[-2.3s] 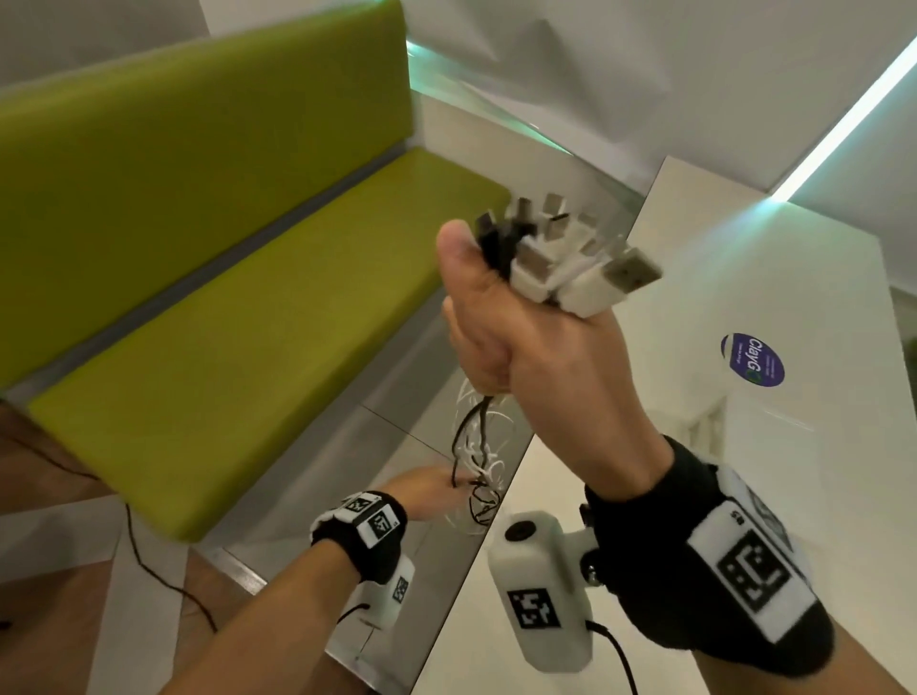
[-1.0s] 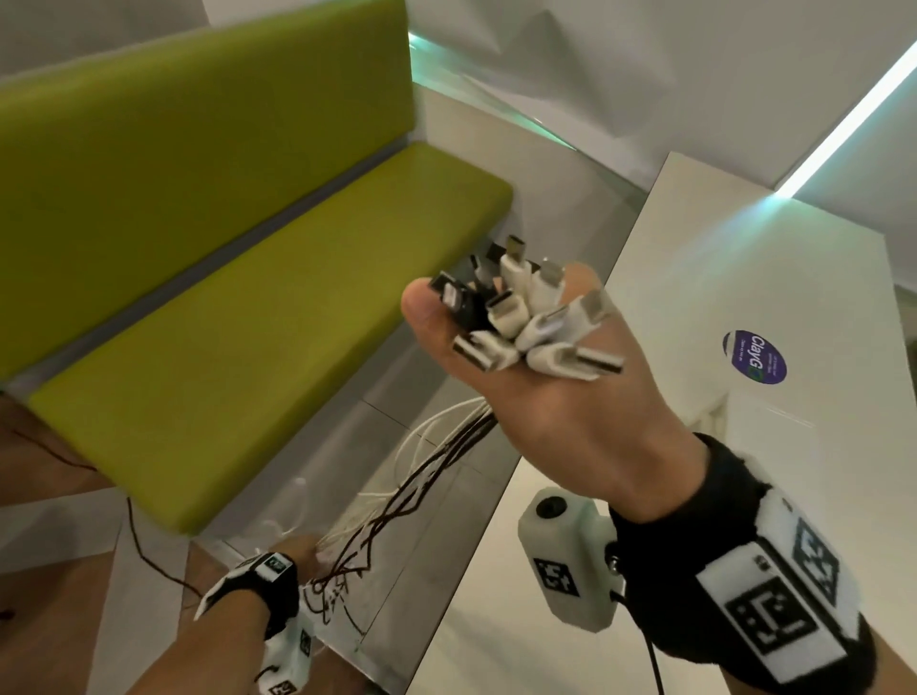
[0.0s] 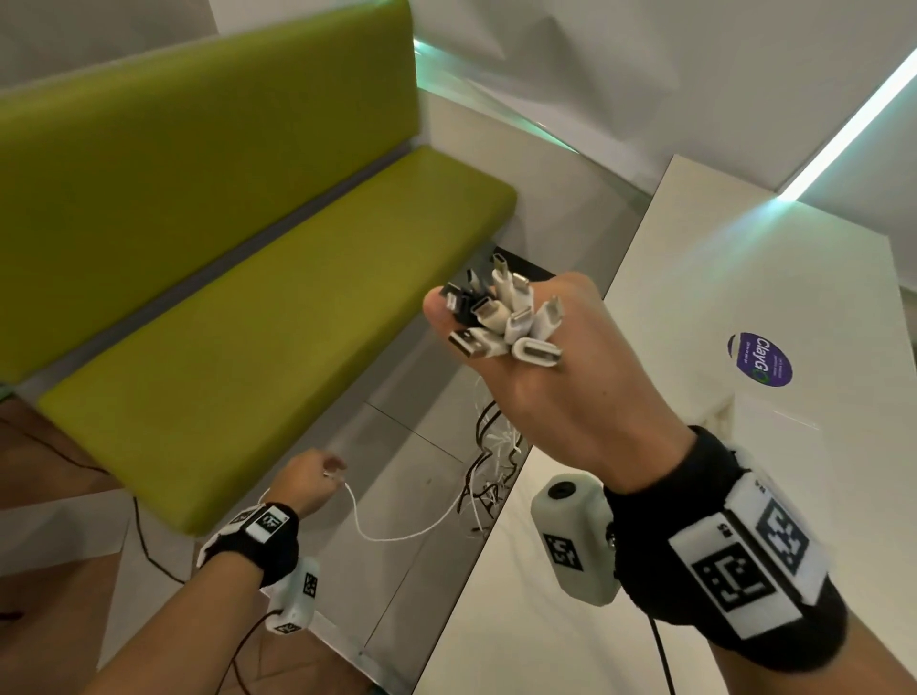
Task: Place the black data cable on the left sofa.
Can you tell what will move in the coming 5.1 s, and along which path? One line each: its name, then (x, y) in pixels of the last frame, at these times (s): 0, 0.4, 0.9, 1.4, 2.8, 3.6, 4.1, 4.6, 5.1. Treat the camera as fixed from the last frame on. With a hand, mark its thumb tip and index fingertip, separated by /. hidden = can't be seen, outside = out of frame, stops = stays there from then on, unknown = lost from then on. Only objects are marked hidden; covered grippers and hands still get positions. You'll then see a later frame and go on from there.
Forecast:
bundle of black and white data cables: (499, 332) (489, 350) (572, 441) outside outside outside outside outside outside
left hand: (342, 480)/(342, 471) (441, 456)/(447, 391) (533, 497)/(518, 513) (668, 639)/(626, 645) outside outside outside outside outside
right hand: (452, 323)/(505, 372) (442, 320)/(478, 379) (494, 416)/(537, 500) outside outside outside outside outside outside

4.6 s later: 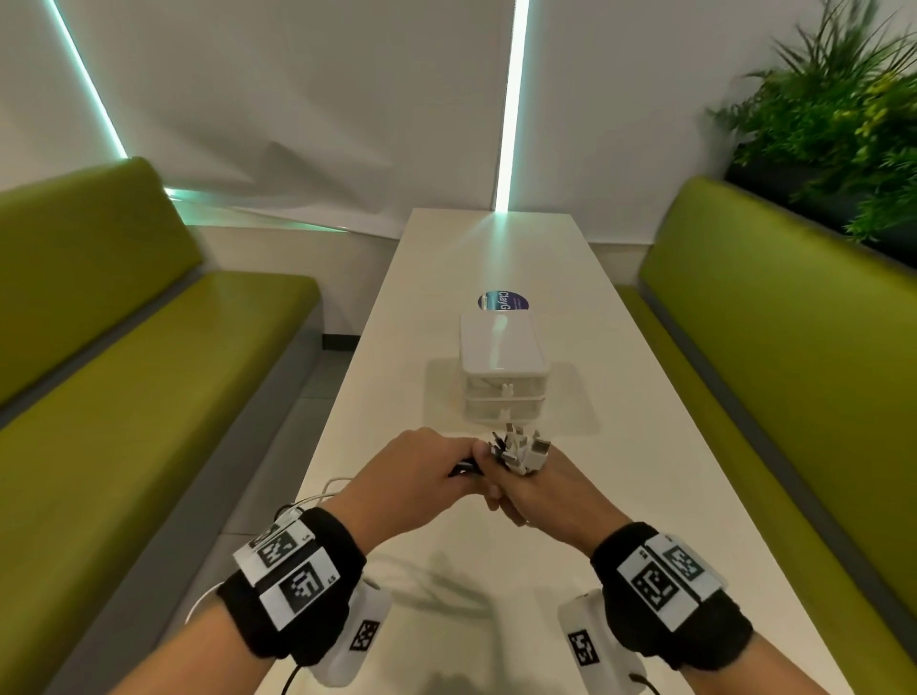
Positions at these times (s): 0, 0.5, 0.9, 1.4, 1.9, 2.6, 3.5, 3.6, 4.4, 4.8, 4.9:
bundle of black and white data cables: (504, 459) (510, 433) (525, 425) (485, 425) (506, 468) (531, 438) (518, 466) (520, 476) (511, 497) (519, 481) (522, 476)
left hand: (488, 477)/(491, 492) (493, 448)/(474, 455) (507, 426)/(488, 429) (460, 446)/(446, 455) (469, 471)/(455, 482) (478, 432)/(431, 485) (516, 487)/(472, 524) (500, 502)/(440, 527) (428, 542)/(392, 534) (425, 487)/(375, 492) (418, 489)/(370, 488)
right hand: (476, 440)/(498, 504) (489, 422)/(494, 485) (502, 408)/(486, 443) (452, 406)/(450, 466) (465, 466)/(457, 493) (493, 429)/(516, 455) (501, 409)/(493, 425) (513, 405)/(504, 426) (528, 388)/(567, 446) (531, 384)/(572, 438) (538, 380)/(578, 434)

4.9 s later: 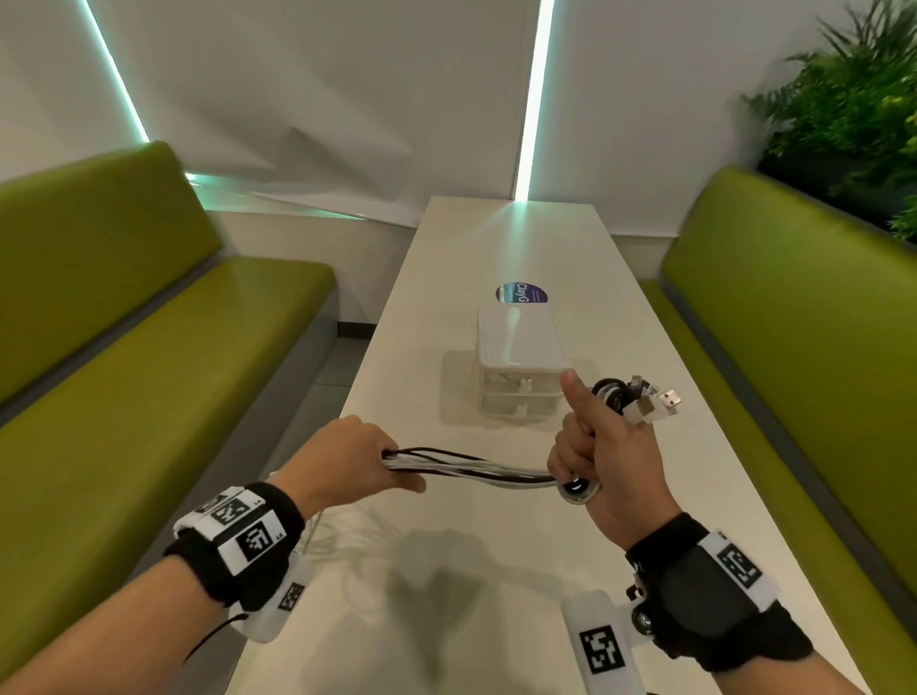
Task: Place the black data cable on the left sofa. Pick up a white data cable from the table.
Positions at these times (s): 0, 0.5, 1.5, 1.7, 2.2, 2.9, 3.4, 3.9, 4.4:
bundle of black and white data cables: (542, 476) (526, 480) (478, 485) (480, 487) (479, 492) (480, 496) (478, 495) (460, 495) (563, 430)
left hand: (433, 484)/(385, 480) (407, 507)/(394, 479) (304, 427)/(291, 439) (266, 406)/(258, 421) (250, 393)/(247, 402) (281, 419)/(286, 411) (256, 422)/(256, 432) (305, 437)/(330, 434) (569, 523)/(564, 507)
right hand: (563, 378)/(605, 436) (550, 397)/(591, 440) (543, 407)/(587, 446) (547, 407)/(595, 445) (545, 415)/(593, 451) (542, 420)/(594, 458) (539, 418)/(593, 454) (512, 423)/(542, 459) (518, 411)/(549, 432)

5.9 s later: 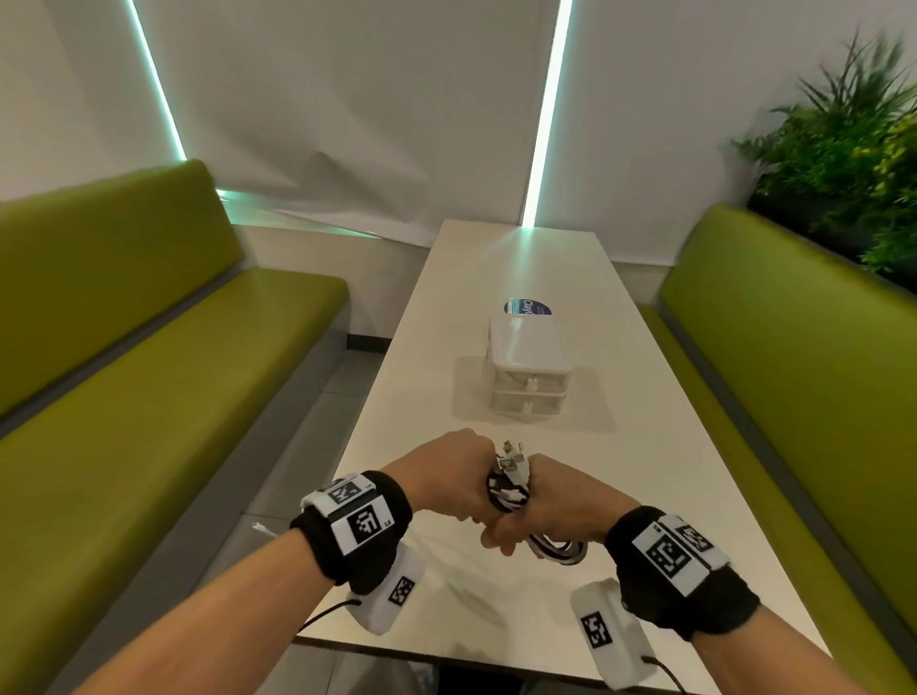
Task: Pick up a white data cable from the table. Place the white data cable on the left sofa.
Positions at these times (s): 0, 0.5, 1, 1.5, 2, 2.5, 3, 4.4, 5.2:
bundle of black and white data cables: (509, 489) (507, 491) (528, 494) (581, 486) (579, 504) (571, 493) (551, 541) (574, 524) (506, 525)
left hand: (501, 514)/(482, 510) (491, 503)/(475, 512) (497, 508)/(464, 526) (507, 445)/(484, 504) (532, 454)/(509, 515) (548, 464)/(535, 518) (531, 489)/(534, 555) (493, 573)/(451, 570) (495, 535)/(462, 527)
right hand: (483, 541)/(488, 530) (514, 526)/(512, 529) (497, 511)/(536, 517) (547, 462)/(562, 511) (553, 477)/(550, 498) (545, 465)/(542, 473) (549, 505)/(526, 505) (531, 505)/(568, 517) (480, 565)/(498, 500)

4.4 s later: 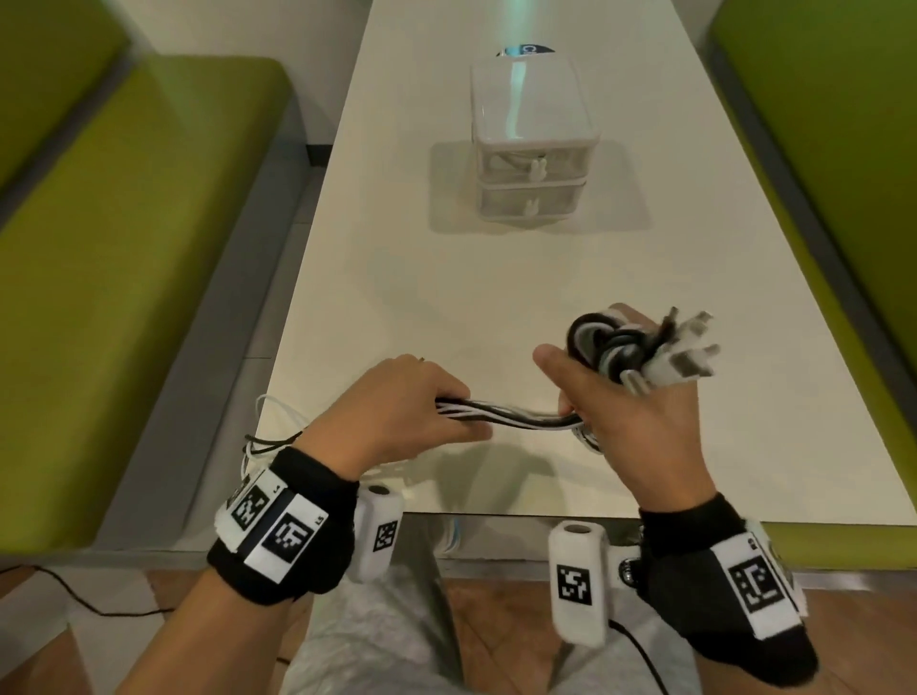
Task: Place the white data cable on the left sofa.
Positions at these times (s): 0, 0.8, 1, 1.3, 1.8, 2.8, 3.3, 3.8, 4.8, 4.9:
bundle of black and white data cables: (602, 365) (504, 372) (512, 373) (511, 355) (505, 330) (505, 310) (497, 326) (511, 338) (548, 300) (546, 301)
left hand: (491, 426)/(438, 428) (490, 383)/(442, 384) (503, 394)/(468, 395) (506, 378)/(459, 384) (447, 351)/(412, 359) (405, 309)/(372, 303) (358, 327)/(359, 290) (455, 328)/(466, 262) (514, 272)/(530, 316) (539, 291)/(524, 330)
right hand: (539, 349)/(597, 364) (472, 424)/(492, 342) (499, 406)/(499, 391) (503, 368)/(516, 370) (524, 348)/(527, 349) (543, 331)/(545, 335) (538, 348)/(544, 349) (543, 357)/(551, 358) (504, 270)/(511, 298) (500, 269)/(520, 311)

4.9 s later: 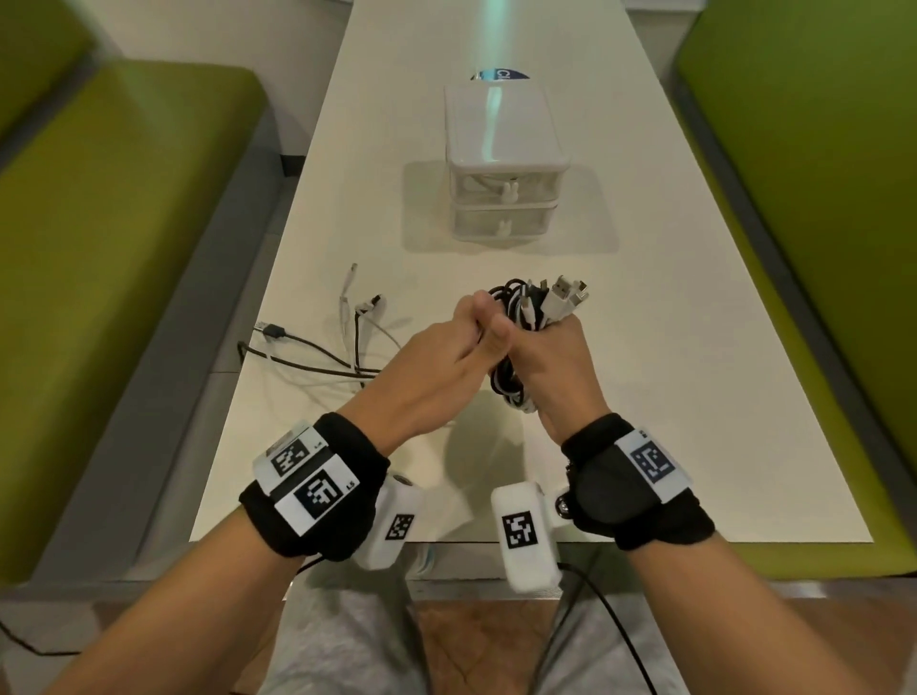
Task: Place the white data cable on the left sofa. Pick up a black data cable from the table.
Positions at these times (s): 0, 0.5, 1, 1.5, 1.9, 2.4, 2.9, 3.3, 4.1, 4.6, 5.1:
bundle of black and white data cables: (516, 327) (503, 315) (502, 315) (505, 329) (517, 332) (495, 352) (523, 337) (473, 338) (461, 365) (450, 368) (452, 350)
left hand: (508, 319)/(495, 355) (522, 365)/(502, 367) (512, 381)/(468, 257) (486, 381)/(465, 394) (478, 414)/(465, 407) (441, 387)/(424, 390) (456, 416)/(402, 394) (463, 398)/(426, 392) (449, 396)/(423, 377) (435, 350)/(423, 347) (437, 359)/(414, 345)
right hand: (470, 293)/(491, 335) (452, 307)/(486, 331) (464, 306)/(478, 306) (459, 305)/(466, 302) (471, 295)/(489, 309) (446, 321)/(441, 329) (467, 310)/(499, 339) (426, 369)/(460, 356) (433, 424)/(412, 342) (431, 398)/(430, 349) (431, 393)/(437, 357)

